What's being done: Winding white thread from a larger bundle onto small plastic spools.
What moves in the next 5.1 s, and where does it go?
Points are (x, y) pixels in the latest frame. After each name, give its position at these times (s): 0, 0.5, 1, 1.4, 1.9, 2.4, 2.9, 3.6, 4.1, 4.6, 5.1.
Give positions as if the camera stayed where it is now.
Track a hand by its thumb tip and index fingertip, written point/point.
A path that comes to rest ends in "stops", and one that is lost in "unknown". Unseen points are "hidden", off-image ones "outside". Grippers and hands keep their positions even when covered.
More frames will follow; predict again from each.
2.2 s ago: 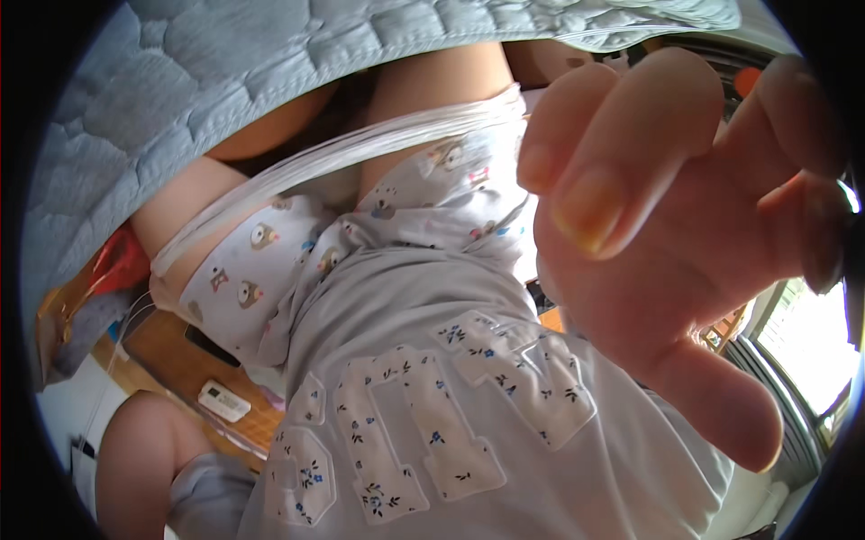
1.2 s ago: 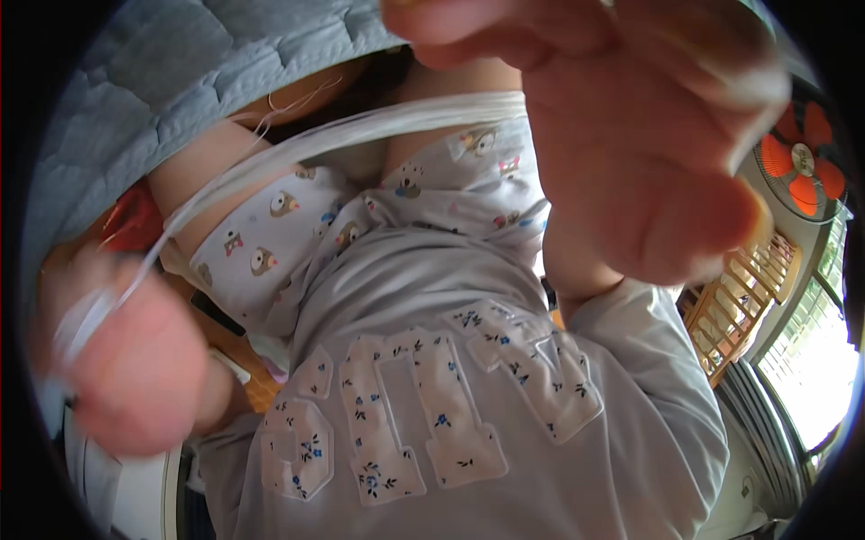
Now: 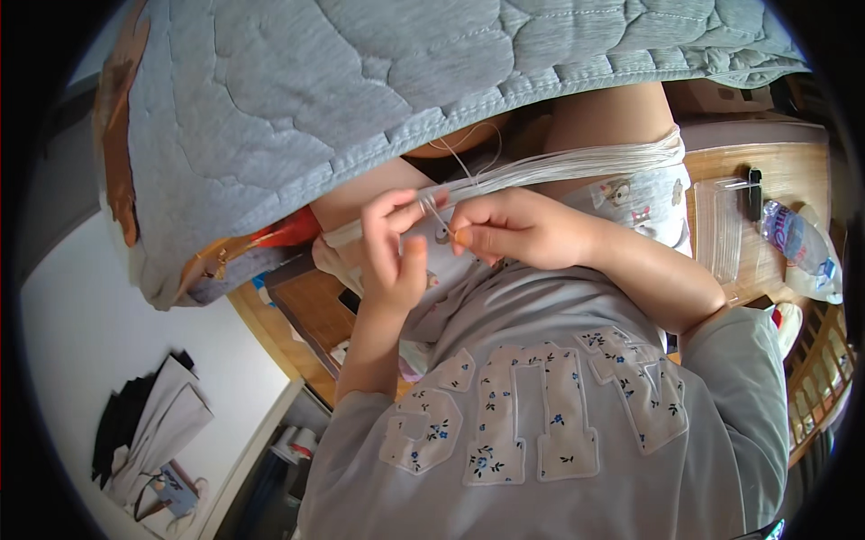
small white thread coil: (430, 207) (440, 249) (433, 197) (442, 187) (431, 204) (447, 178) (465, 196) (472, 241) (481, 268) (462, 224) (485, 218)
left hand: (407, 231)/(416, 196) (406, 239)/(412, 177) (424, 231)/(414, 189) (449, 258)/(416, 168) (367, 220)/(418, 152) (428, 214)/(413, 148) (460, 208)/(460, 160) (472, 255)/(445, 168) (480, 279)/(455, 181) (464, 237)/(411, 156) (465, 215)/(441, 153)
right hand: (465, 237)/(464, 249) (462, 229)/(460, 230) (466, 229)/(465, 230) (469, 202)/(468, 208) (465, 186)/(470, 205) (467, 188)/(463, 196) (473, 178)/(469, 186) (484, 234)/(481, 230) (487, 260)/(484, 264) (485, 201)/(464, 197) (502, 213)/(488, 207)

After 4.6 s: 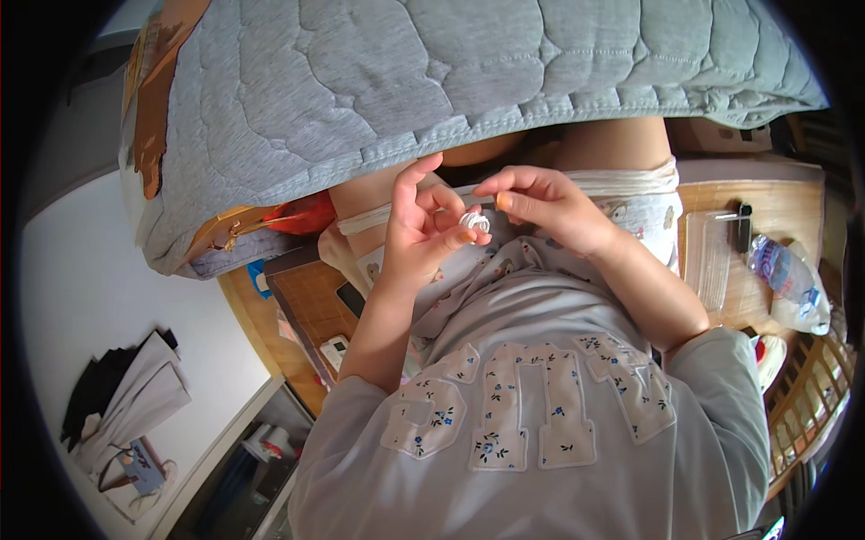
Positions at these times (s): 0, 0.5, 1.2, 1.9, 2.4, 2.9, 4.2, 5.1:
small white thread coil: (474, 223) (496, 219) (659, 87) hidden hidden hidden hidden hidden
large white thread skein: (507, 186) (507, 186) (499, 191) (505, 187) (493, 182) (485, 182) (485, 192) (466, 195)
left hand: (476, 234)/(436, 157) (478, 214)/(462, 158) (457, 206)/(455, 182) (496, 205)/(493, 210) (462, 178)/(461, 156) (469, 172)/(471, 159) (452, 182)/(468, 172) (551, 252)/(566, 229)
right hand: (498, 205)/(478, 199) (513, 215)/(500, 209) (667, 93)/(668, 81) unknown

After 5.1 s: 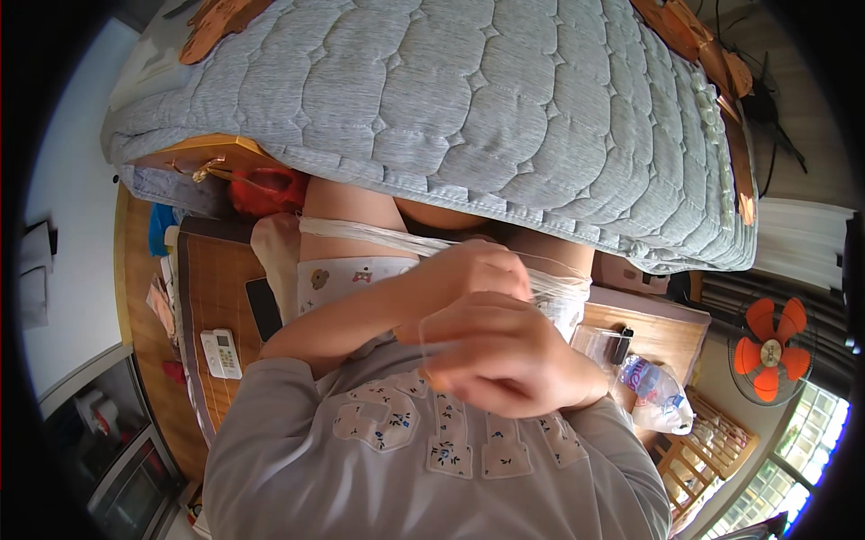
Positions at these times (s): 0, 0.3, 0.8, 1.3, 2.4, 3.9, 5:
left hand: (516, 313)/(532, 300) (368, 211)/(362, 212) (263, 165)/(267, 178) (213, 165)/(218, 180) (151, 174)/(155, 198) (458, 282)/(457, 215) (438, 256)/(443, 238)
right hand: (446, 371)/(442, 360) (765, 399)/(760, 385) (777, 397)/(782, 390) (791, 350)/(795, 326) (788, 345)/(800, 332) (441, 302)/(444, 237) (465, 245)/(459, 260)

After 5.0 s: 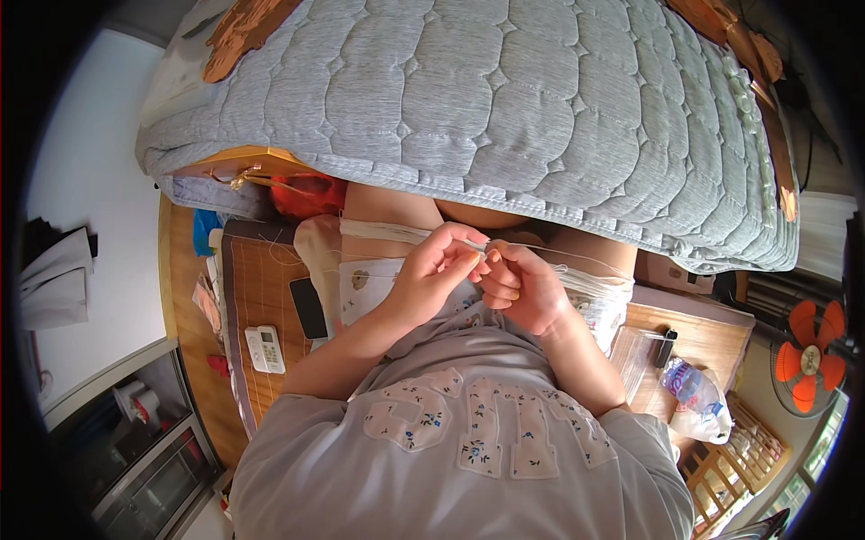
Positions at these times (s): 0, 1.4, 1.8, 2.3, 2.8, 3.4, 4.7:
small white thread coil: (482, 251) (477, 244) (476, 238) (472, 240) (470, 239) (453, 254) (474, 250)
left hand: (475, 257)/(480, 239) (453, 239)/(469, 203) (453, 239)/(462, 195) (426, 228)/(452, 186) (432, 215)/(462, 193) (441, 219)/(466, 212) (463, 240)/(471, 216)
right hand: (503, 245)/(496, 260) (471, 271)/(465, 280) (477, 262)/(472, 275) (480, 252)/(472, 266) (472, 258)/(465, 271) (485, 253)/(472, 267) (485, 256)/(475, 270)

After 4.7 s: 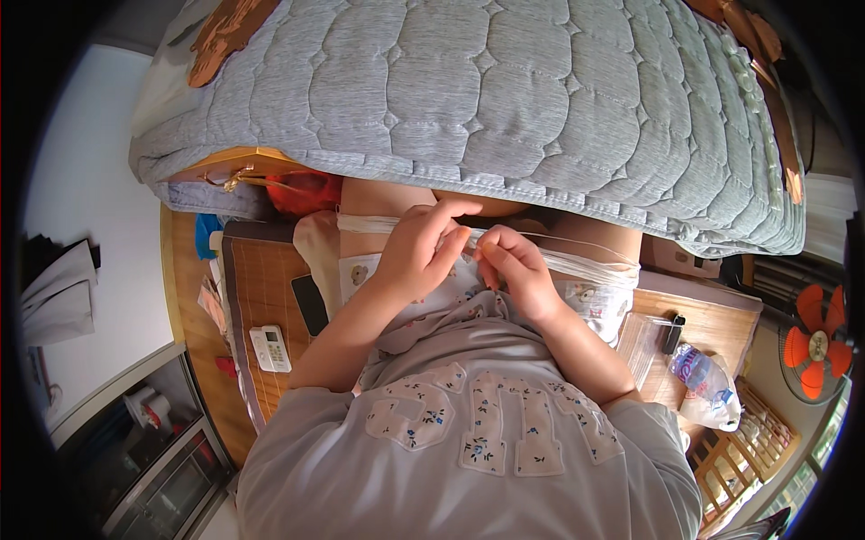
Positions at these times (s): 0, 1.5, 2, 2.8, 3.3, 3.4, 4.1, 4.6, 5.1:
small white thread coil: (473, 240) (483, 248) (486, 253) (495, 267) (494, 269) (494, 269) (493, 251) (750, 200) (757, 119)
large white thread skein: (480, 239) (480, 239) (480, 239) (480, 239) (480, 239) (480, 239) (480, 239) (513, 249) (503, 247)
left hand: (461, 231)/(468, 205) (471, 233)/(480, 203) (466, 237)/(480, 206) (499, 285)/(500, 229) (495, 284)/(492, 234) (495, 285)/(492, 234) (487, 262)/(471, 198) (481, 255)/(488, 232) (497, 281)/(501, 281)
right hand: (485, 246)/(475, 260) (491, 262)/(496, 255) (494, 256)/(501, 246) (508, 248)/(493, 257) (501, 248)/(497, 259) (501, 248)/(496, 259) (500, 257)/(501, 226) (748, 201)/(752, 199) (757, 119)/(758, 114)

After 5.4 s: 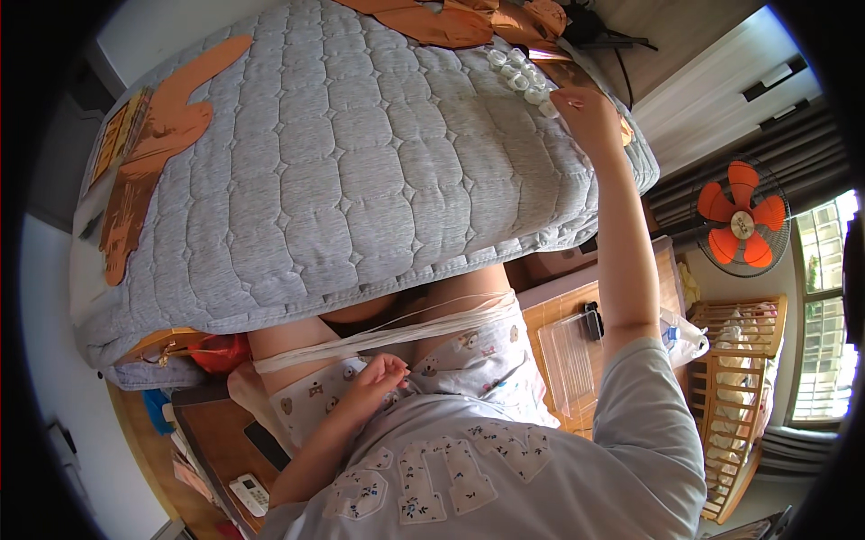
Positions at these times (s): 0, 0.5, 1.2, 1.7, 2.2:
left hand: (399, 369)/(402, 363) (367, 344)/(368, 333) (364, 337)/(361, 325) (364, 338)/(357, 327) (347, 341)/(348, 338)
right hand: (554, 98)/(558, 93) (563, 106)/(565, 96) (392, 327)/(388, 320) (379, 330)/(382, 327) (428, 315)/(434, 304)

